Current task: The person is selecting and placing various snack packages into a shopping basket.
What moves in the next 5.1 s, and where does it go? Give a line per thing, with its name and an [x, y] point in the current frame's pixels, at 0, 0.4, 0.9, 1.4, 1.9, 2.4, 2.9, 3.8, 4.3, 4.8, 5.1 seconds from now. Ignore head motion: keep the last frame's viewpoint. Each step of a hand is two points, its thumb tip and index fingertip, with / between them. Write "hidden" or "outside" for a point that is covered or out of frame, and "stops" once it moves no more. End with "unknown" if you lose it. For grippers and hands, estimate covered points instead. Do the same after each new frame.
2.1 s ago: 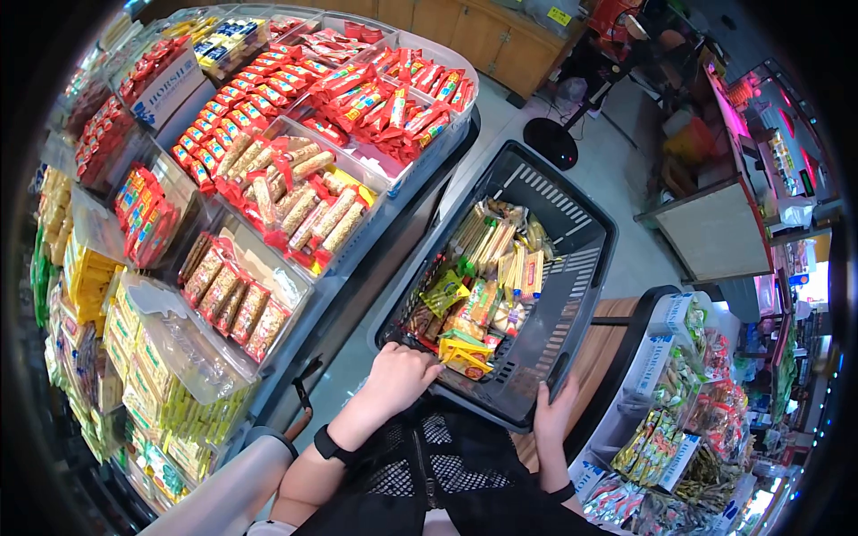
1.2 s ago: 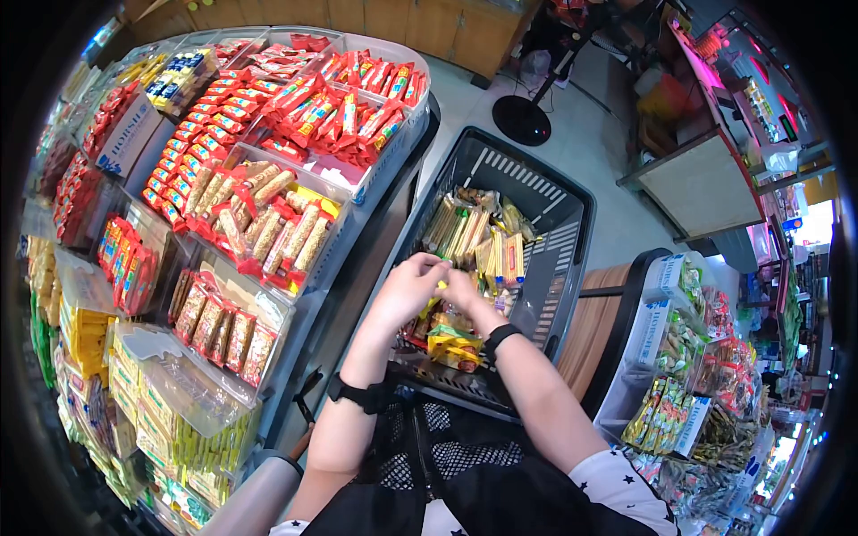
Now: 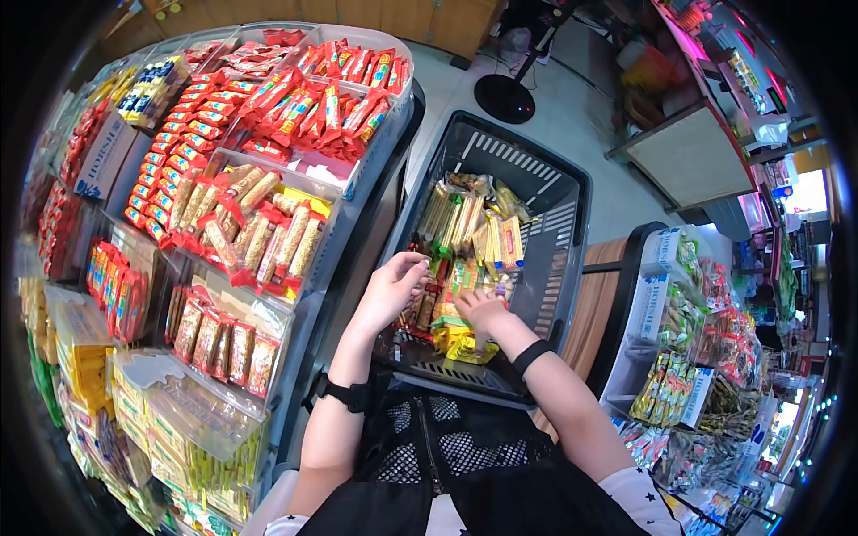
bunch of flat red-edged nut bar packets: [424, 312] [424, 312] [423, 311] [423, 309] [423, 308] [418, 308] [419, 315] [432, 315] [435, 296] [393, 336] [329, 369]
left hand: [423, 265]/[425, 263] [432, 270]/[432, 265] [437, 277]/[424, 280] [428, 286]/[423, 287] [430, 283]/[430, 289] [421, 274]/[428, 280] [428, 266]/[434, 279] [440, 287]/[420, 285] [458, 351]/[403, 301] [409, 390]/[364, 354] [349, 428]/[295, 393]
right hand: [482, 354]/[457, 298] [479, 348]/[453, 304] [421, 296]/[423, 293] [406, 285]/[404, 296] [423, 284]/[419, 301] [418, 282]/[408, 285] [417, 285]/[409, 285] [428, 303]/[426, 295] [431, 320]/[429, 297] [372, 360]/[377, 328] [311, 408]/[306, 363]

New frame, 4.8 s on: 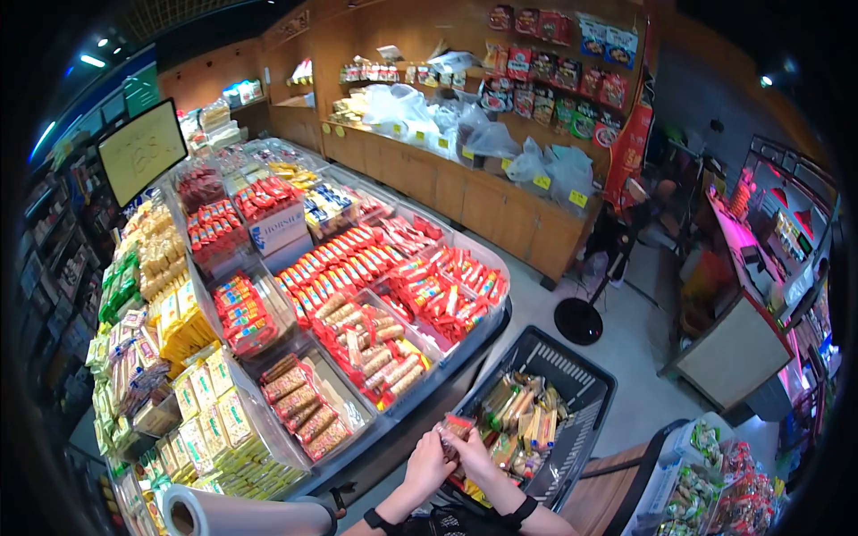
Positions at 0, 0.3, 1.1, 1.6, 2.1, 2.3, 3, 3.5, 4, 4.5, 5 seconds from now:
bunch of flat red-edged nut bar packets: [454, 435] [413, 436] [333, 438] [324, 445] [323, 442] [322, 444] [322, 424] stops
left hand: [455, 459]/[440, 429] [413, 461]/[395, 427] [343, 450]/[304, 436] [343, 457]/[306, 441] [347, 454]/[315, 436] [349, 452]/[320, 435] [366, 439]/[339, 424] [431, 413]/[426, 398] [526, 413]/[516, 402] [506, 431]/[496, 429] [497, 438]/[489, 438]
right hand: [445, 430]/[451, 421] [402, 436]/[406, 419] [320, 424]/[327, 416] [313, 431]/[322, 425] [304, 415]/[313, 409] [307, 413]/[324, 407] [315, 417]/[345, 417] [464, 396]/[464, 397] [473, 425]/[477, 428] [465, 406]/[456, 410] [498, 431]/[489, 432]

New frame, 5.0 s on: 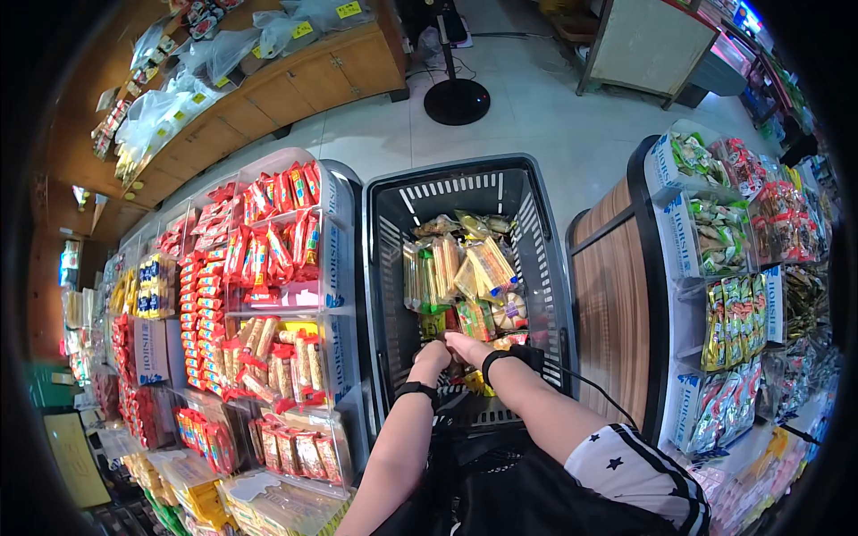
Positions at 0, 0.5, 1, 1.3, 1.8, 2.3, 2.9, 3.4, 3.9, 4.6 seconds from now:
bunch of red-ended cereal roll packets: [446, 364] [450, 364] [440, 371] [422, 378] [335, 411] [267, 393] [271, 381] [291, 375] stops
left hand: [446, 353]/[441, 353] [449, 351]/[443, 350] [435, 351]/[432, 360] [430, 383]/[423, 376] [337, 432]/[333, 423] [273, 407]/[254, 399] [281, 401]/[255, 391] [294, 388]/[252, 379] [452, 370]/[440, 358] [471, 401]/[466, 376]
right hand: [445, 333]/[437, 344] [443, 330]/[442, 341] [446, 368]/[438, 360] [424, 381]/[411, 372] [327, 421]/[302, 420] [272, 401]/[243, 394] [286, 391]/[251, 373] [355, 333]/[352, 318] [491, 358]/[482, 334] [506, 387]/[500, 355]

